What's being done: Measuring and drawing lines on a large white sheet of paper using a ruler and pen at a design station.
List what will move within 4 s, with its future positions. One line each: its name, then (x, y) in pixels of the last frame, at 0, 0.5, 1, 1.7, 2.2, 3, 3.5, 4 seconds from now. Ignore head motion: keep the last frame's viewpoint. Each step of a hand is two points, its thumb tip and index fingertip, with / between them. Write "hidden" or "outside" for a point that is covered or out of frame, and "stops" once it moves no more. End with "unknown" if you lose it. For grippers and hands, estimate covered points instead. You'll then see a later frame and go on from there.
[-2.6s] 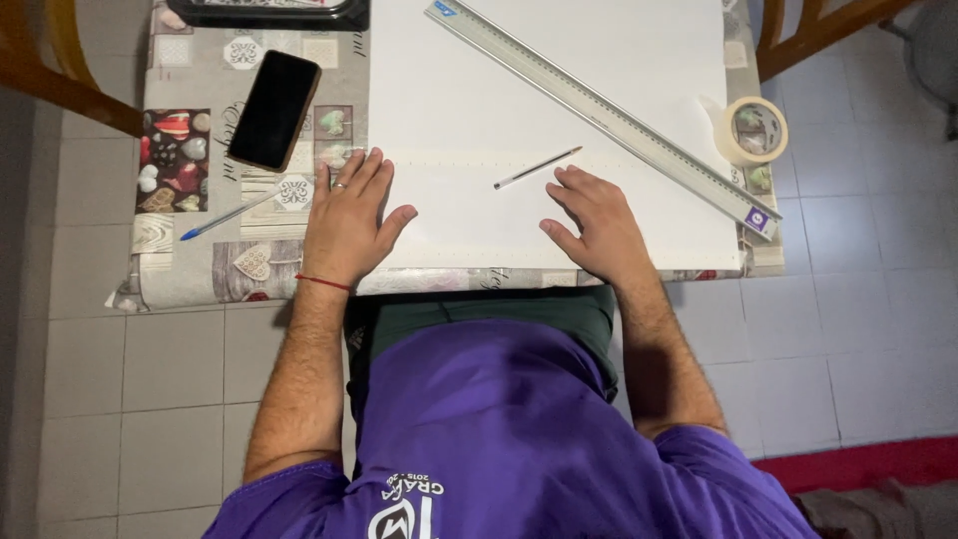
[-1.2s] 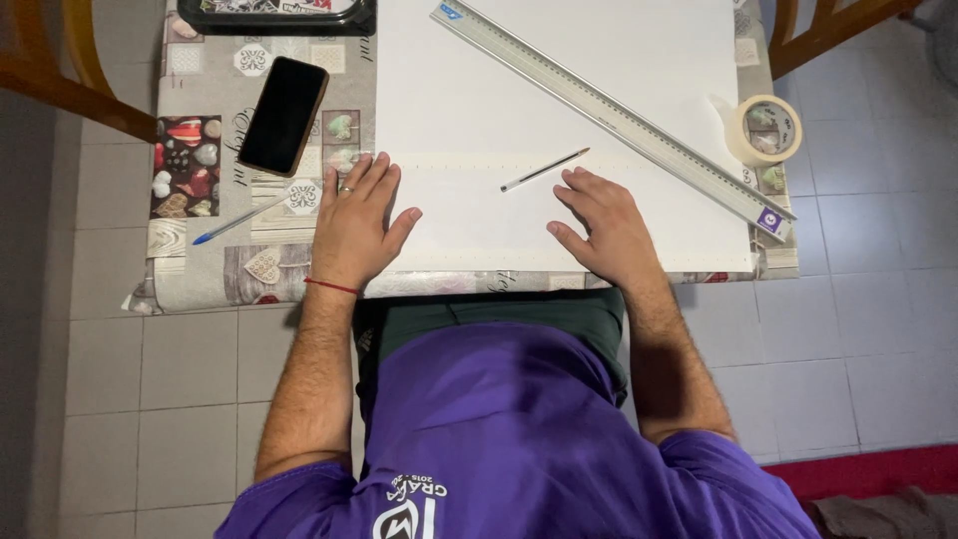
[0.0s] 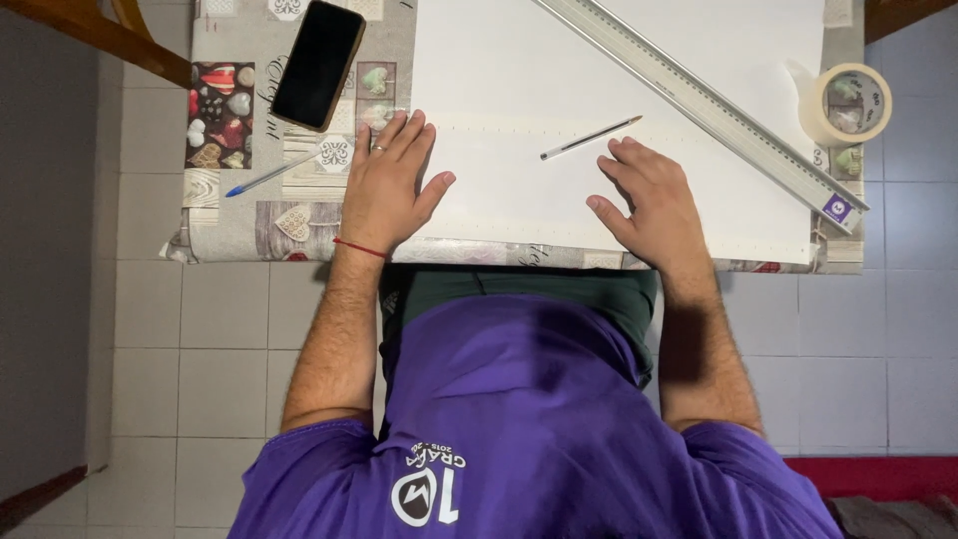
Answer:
large white paper sheet: (614, 105) (614, 105) (614, 105) (614, 105) (614, 105) (596, 103) (593, 111) (592, 146)
long metal ruler: (681, 93) (681, 93) (681, 93) (681, 93) (694, 91) (846, 119) (841, 140) (844, 161)
clear black ballpoint pen: (591, 138) (591, 138) (591, 138) (669, 93) (693, 88) (847, 107) (839, 118) (840, 134)
roll of masking tape: (847, 103) (847, 103) (847, 103) (847, 103) (847, 103) (866, 76) (866, 85) (862, 104)
left hand: (455, 174)/(432, 130) (454, 174)/(432, 130) (453, 165)/(434, 119) (476, 92)/(465, 43) (479, 88)/(460, 33) (435, 62)/(418, 40) (419, 30)/(414, 27) (424, 86)/(408, 98)
right hand: (587, 197)/(600, 161) (589, 198)/(601, 162) (603, 163)/(601, 132) (664, 103)/(667, 78) (665, 112)/(690, 71) (808, 138)/(861, 91) (795, 121)/(858, 99) (799, 158)/(855, 136)

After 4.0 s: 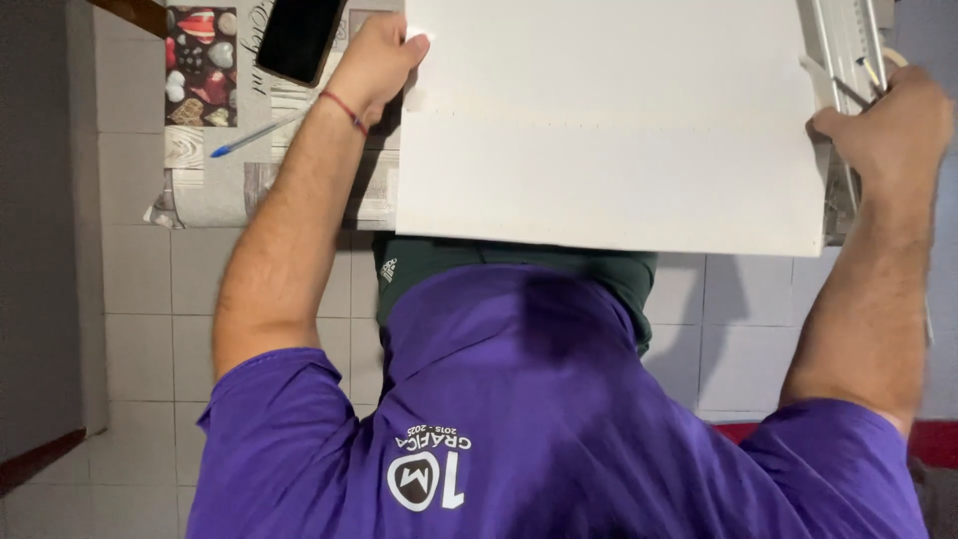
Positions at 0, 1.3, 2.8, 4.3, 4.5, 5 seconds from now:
large white paper sheet: (611, 105) (580, 136) (560, 137) (517, 102) stops
long metal ruler: (868, 127) (811, 206) (677, 201) (564, 158) (560, 156) (558, 167)
clear black ballpoint pen: (861, 99) (825, 221) (693, 223) (793, 130) (773, 140) (702, 174)
roll of masking tape: (889, 66) (815, 206) (757, 110) hidden hidden hidden
left hand: (422, 38)/(405, 51) (415, 9)/outside (409, 182)/(429, 153) (460, 168)/(450, 184) (460, 170)/(443, 180) (432, 171)/(430, 189)
right hand: (815, 124)/(877, 102) (779, 231)/(818, 201) (655, 251)/(683, 170) (782, 140)/(786, 129) (771, 156)/(762, 123) (666, 191)/(681, 148)

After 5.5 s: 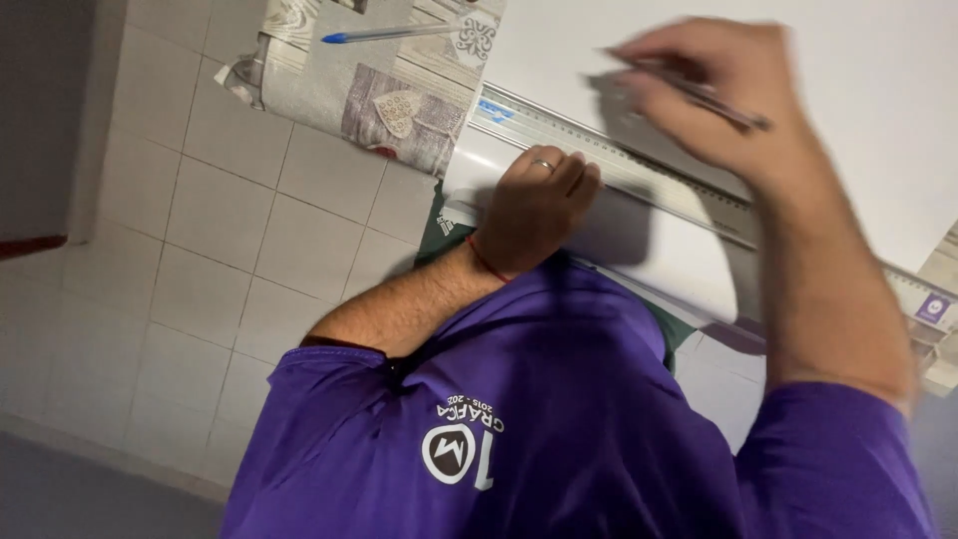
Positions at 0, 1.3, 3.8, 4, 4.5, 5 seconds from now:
clear black ballpoint pen: (689, 87) (547, 31) hidden (492, 19) stops
blue-capped ballpoint pen: (394, 33) (394, 33) hidden outside (558, 26) (568, 21)
left hand: (581, 180)/(591, 170) (583, 166)/(584, 169) (590, 167)/(587, 166) (599, 172)/(587, 166) stops
right hand: (635, 82)/(620, 54) (521, 58)/(510, 61) unknown

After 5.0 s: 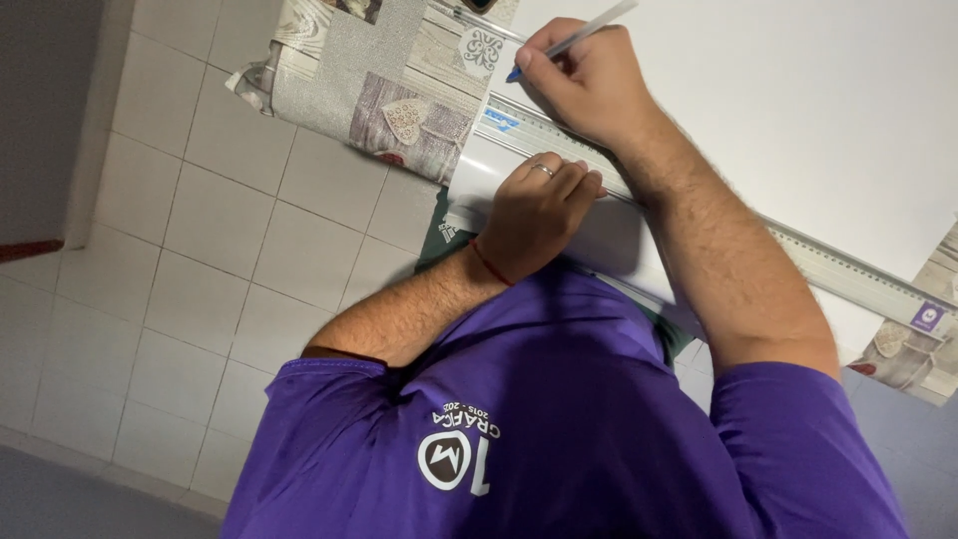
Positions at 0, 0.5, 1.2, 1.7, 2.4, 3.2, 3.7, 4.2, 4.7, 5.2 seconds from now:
clear black ballpoint pen: (501, 30) (501, 30) (501, 30) (501, 30) (501, 30) (501, 30) (501, 30) (501, 30) (501, 30) (528, 46)
blue-capped ballpoint pen: (572, 37) (567, 41) (579, 23) (758, 128) (891, 193) stops
left hand: (605, 178)/(589, 182) (604, 177)/(592, 176) (604, 176)/(588, 180) (604, 180)/(585, 184) (512, 224)/(518, 215) (538, 248)/(508, 164) (498, 198)/(479, 155) (478, 197)/(476, 162) (469, 83)/(475, 60) (467, 46)/(476, 41)
right hand: (521, 54)/(519, 67) (521, 58)/(521, 70) (546, 19)/(542, 39) (733, 146)/(728, 143) (700, 245)/(718, 234) (700, 243)/(718, 238) (700, 242)/(718, 239) (702, 246)/(719, 240) (702, 247)/(720, 233) (731, 259)/(758, 232)

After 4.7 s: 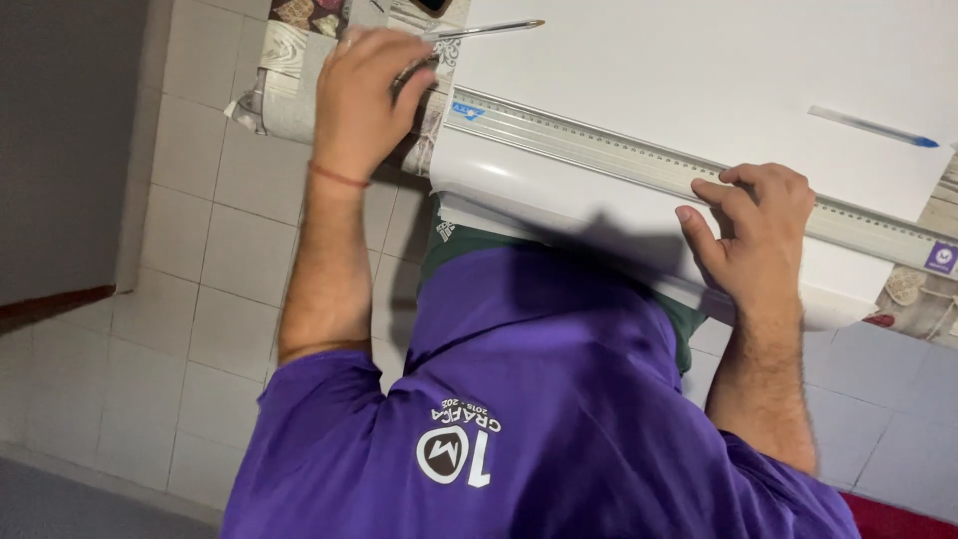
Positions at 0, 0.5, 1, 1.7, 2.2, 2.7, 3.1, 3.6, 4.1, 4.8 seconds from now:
long metal ruler: (700, 178) (695, 178) (702, 163) stops
left hand: (430, 72)/(432, 51) (427, 40)/(434, 34) (448, 70)/(454, 62) (451, 65)/(458, 50) (446, 64)/(455, 54) stops
right hand: (682, 206)/(698, 189) (714, 214)/(738, 183) (727, 194)/(731, 197) (732, 180)/(735, 186) (842, 192)/(857, 183) outside (949, 232)/outside stops

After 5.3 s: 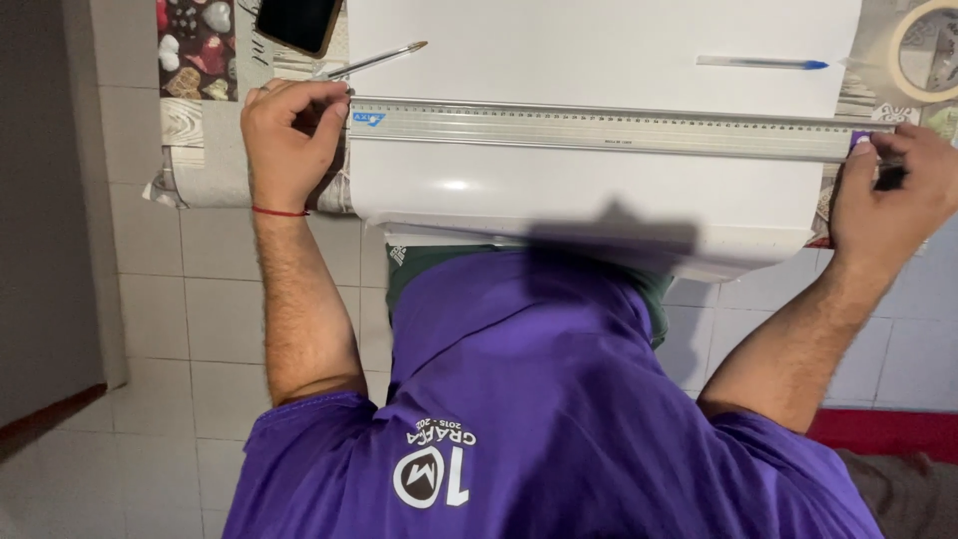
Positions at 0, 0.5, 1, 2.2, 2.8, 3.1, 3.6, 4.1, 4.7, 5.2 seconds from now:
long metal ruler: (615, 130) (618, 128) (619, 129) (621, 129) (617, 124) (613, 131) (617, 135) outside outside outside
clear black ballpoint pen: (373, 60) (372, 57) (373, 58) (378, 55) (369, 58) (368, 59) (366, 59) (349, 8) outside outside
left hand: (340, 102)/(345, 93) (340, 101)/(344, 92) (341, 100)/(346, 90) (343, 100)/(349, 90) (349, 108)/(345, 98) (347, 106)/(346, 95) (346, 105)/(344, 93) (333, 90)/(319, 52) (340, 87)/(335, 66) (342, 84)/(334, 63)
right hand: (870, 147)/(879, 139) (871, 148)/(880, 139) (872, 145)/(882, 138) (850, 93)/(857, 84) (712, 135)/(724, 102) (712, 132)/(724, 103) (682, 169)/(706, 108) (860, 95)/(874, 79) outside unknown

